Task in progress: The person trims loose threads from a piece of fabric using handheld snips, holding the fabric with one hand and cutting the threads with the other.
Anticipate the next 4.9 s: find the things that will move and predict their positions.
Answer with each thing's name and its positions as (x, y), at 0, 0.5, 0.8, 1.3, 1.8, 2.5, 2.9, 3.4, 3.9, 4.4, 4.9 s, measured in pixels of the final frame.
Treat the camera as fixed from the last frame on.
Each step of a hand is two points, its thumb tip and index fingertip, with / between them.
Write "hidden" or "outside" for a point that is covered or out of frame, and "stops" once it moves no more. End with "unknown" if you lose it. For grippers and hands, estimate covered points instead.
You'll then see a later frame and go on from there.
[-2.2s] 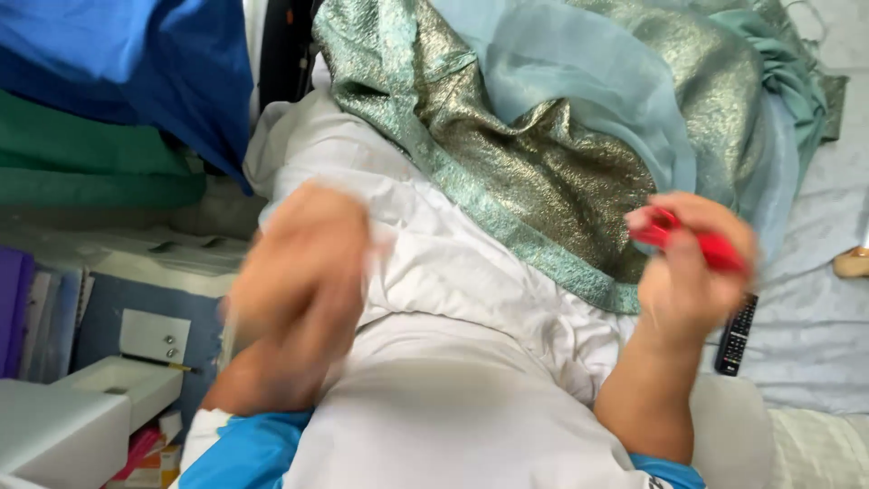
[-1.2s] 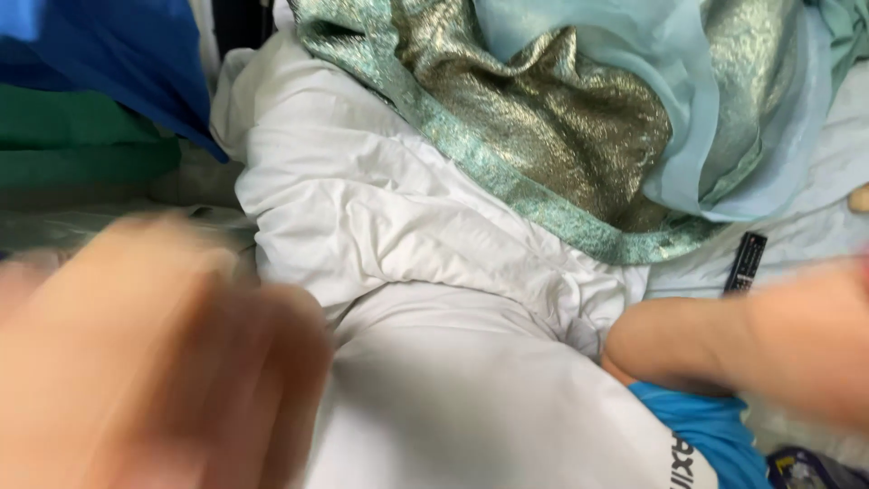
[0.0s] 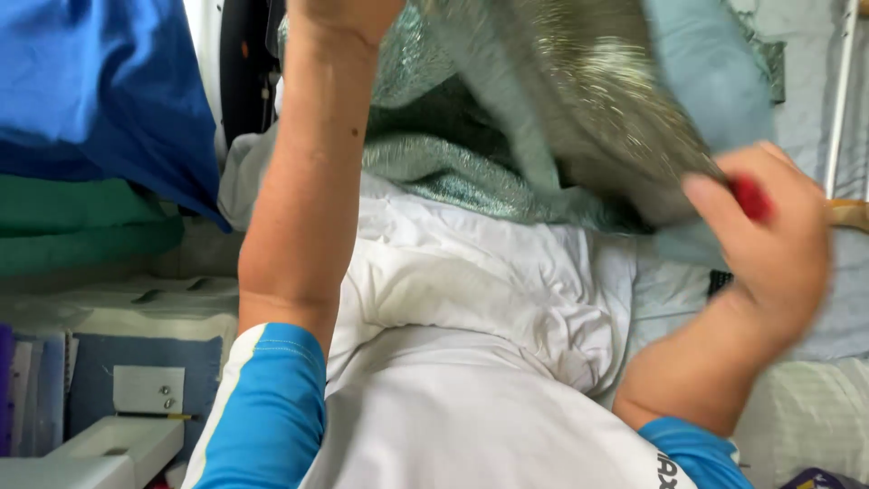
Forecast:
red thread snips: (750, 198) (639, 168) (540, 147) (551, 118) (572, 91) (570, 104) (510, 143) (494, 151) (484, 146) stops
shiny green and gold fabric garment: (557, 102) (556, 104) (540, 104) (536, 108) (524, 112) (523, 107) (527, 101) (521, 90) (529, 79) stops
left hand: outside (425, 53)/(447, 29) (439, 99)/(439, 70) (446, 116)/(445, 93) (417, 107)/(433, 97) (443, 128)/(444, 123) (448, 131)/(444, 121) (448, 122)/(437, 107) (450, 125)/(441, 111) stops
right hand: (688, 196)/(703, 186) (606, 170)/(611, 134) (513, 153)/(511, 116) (514, 124)/(513, 118) (518, 102)/(524, 88) (527, 90)/(557, 82) (481, 148)/(492, 134) (471, 168)/(470, 144) (470, 155)/(466, 143) stops

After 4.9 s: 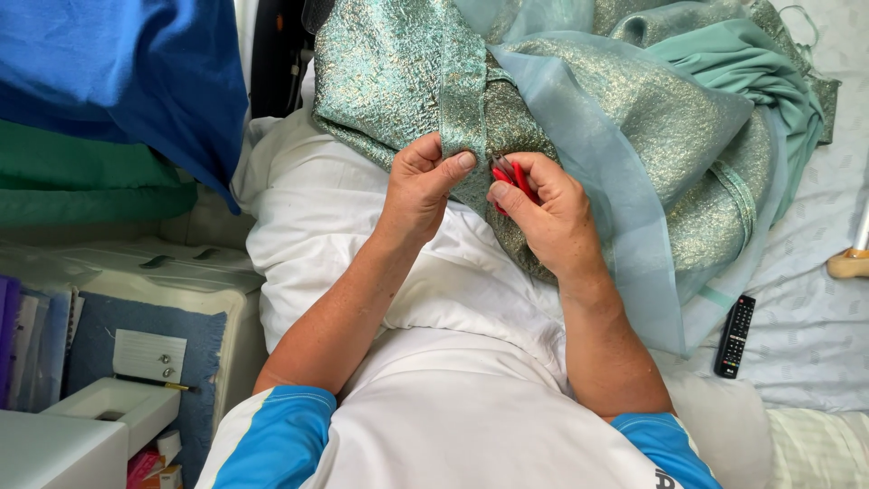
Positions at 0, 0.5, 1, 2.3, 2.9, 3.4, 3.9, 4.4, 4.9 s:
red thread snips: (512, 179) (513, 181) (512, 182) (515, 181) (516, 181) (540, 155) (545, 160) (524, 188) (526, 190)
left hand: (483, 153)/(474, 140) (480, 151)/(472, 140) (477, 151)/(471, 138) (482, 158)/(476, 138) (486, 158)/(478, 141) (489, 173)/(479, 140) (483, 166)/(479, 167) (484, 171)/(483, 166) (486, 172)/(484, 167)
right hand: (493, 185)/(493, 174) (493, 188)/(495, 174) (498, 191)/(498, 180) (500, 189)/(500, 180) (500, 189)/(499, 179) (518, 166)/(524, 135) (520, 164)/(529, 134) (504, 194)/(506, 170) (505, 194)/(507, 172)

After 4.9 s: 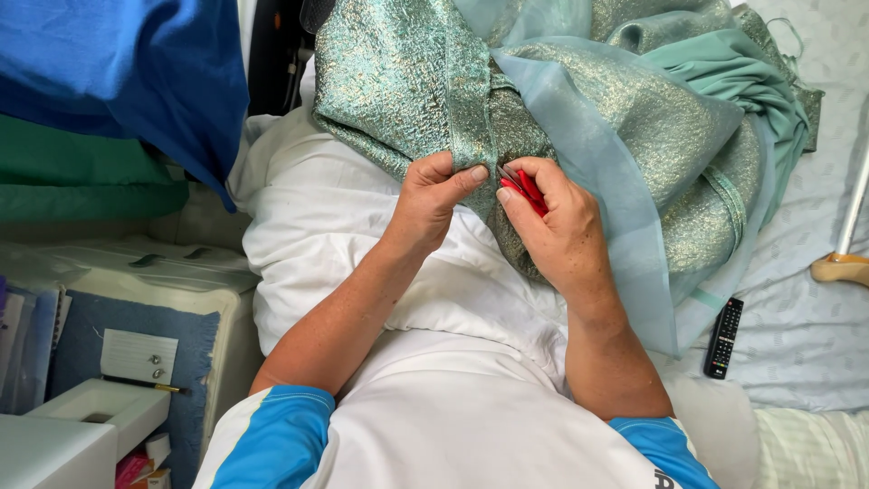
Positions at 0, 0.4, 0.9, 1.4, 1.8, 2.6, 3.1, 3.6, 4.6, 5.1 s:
red thread snips: (524, 190) (523, 191) (521, 190) (529, 185) (532, 180) (537, 187) (532, 198) (528, 196) (531, 196) (546, 189)
right hand: (504, 194)/(506, 172) (503, 195)/(505, 173) (503, 194)/(505, 173) (507, 188)/(512, 168) (511, 181)/(517, 161) (509, 194)/(527, 167) (513, 202)/(518, 177) (510, 201)/(514, 179) (513, 202)/(515, 180) (528, 189)/(534, 167)

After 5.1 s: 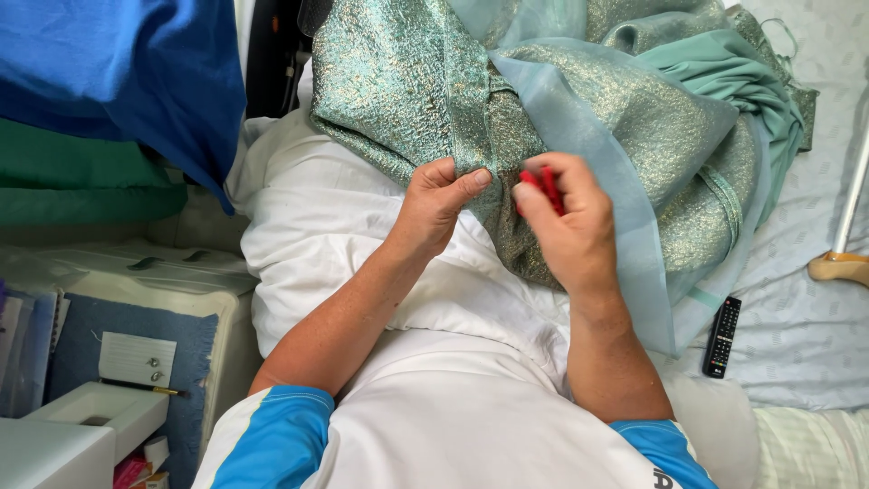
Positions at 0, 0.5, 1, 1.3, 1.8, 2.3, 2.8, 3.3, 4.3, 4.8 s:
red thread snips: (542, 189) (527, 197) (527, 195) (531, 194) (534, 193) (529, 193) (527, 193) (553, 189) (698, 185) (704, 303)
left hand: (490, 175)/(485, 177) (493, 170)/(484, 177) (495, 171)/(485, 180) (495, 172)/(484, 181) (491, 179)/(481, 190) (499, 178)/(478, 198) (500, 178)/(486, 196) (494, 177)/(481, 192) (481, 180)/(478, 183) (494, 187)/(493, 178)
right hand: (524, 188)/(530, 167) (510, 203)/(512, 181) (510, 202)/(513, 180) (511, 200)/(515, 178) (510, 198)/(519, 174) (506, 202)/(515, 159) (505, 201)/(514, 159) (530, 189)/(541, 159) (672, 183)/(670, 182) (683, 297)/(690, 283)

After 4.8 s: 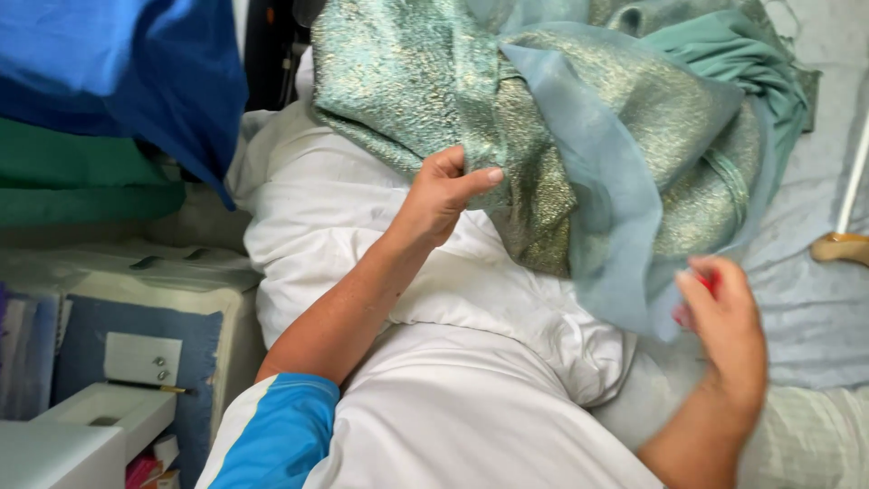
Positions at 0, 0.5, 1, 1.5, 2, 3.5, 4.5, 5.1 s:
red thread snips: (701, 289) (526, 193) (526, 190) (526, 187) stops
left hand: (490, 177)/(489, 168) (497, 167)/(485, 174) (502, 167)/(488, 176) (503, 166)/(481, 181) (503, 165)/(478, 184) (494, 165)/(487, 168) (495, 155)/(482, 172) (495, 155)/(481, 175)
right hand: (679, 284)/(686, 270) (505, 197)/(512, 176) (508, 193)/(514, 176) (507, 192)/(513, 174) (505, 192)/(512, 175) stops

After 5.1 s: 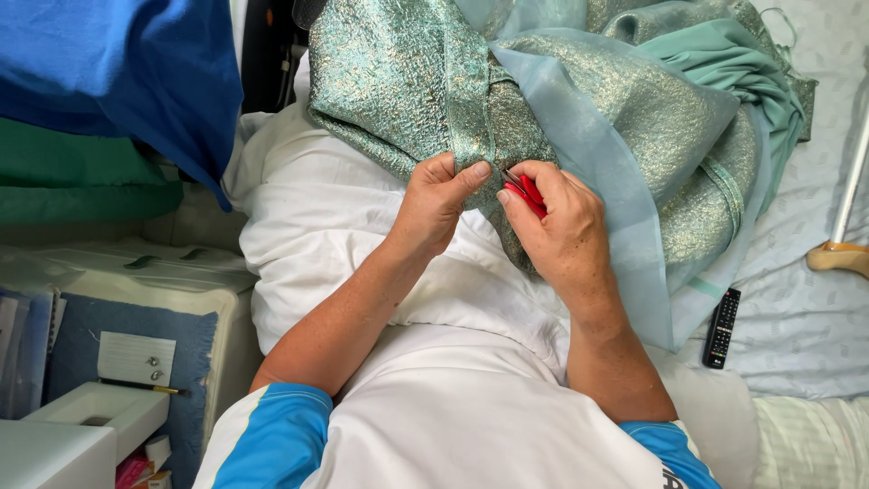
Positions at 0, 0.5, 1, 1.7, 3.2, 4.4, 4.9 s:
red thread snips: (523, 190) (523, 193) (540, 195) (535, 194) (533, 196) (543, 196) (543, 196)
left hand: (498, 160)/(483, 179) (502, 161)/(476, 185) (497, 166)/(484, 174) (493, 170)/(488, 175) (495, 173)/(494, 174) (508, 173)/(497, 178) (504, 180)/(503, 176)
right hand: (503, 192)/(511, 176) (502, 192)/(512, 175) (515, 190)/(524, 181) (514, 200)/(520, 178) (515, 205)/(515, 180) (523, 202)/(523, 173) (523, 198)/(525, 174)

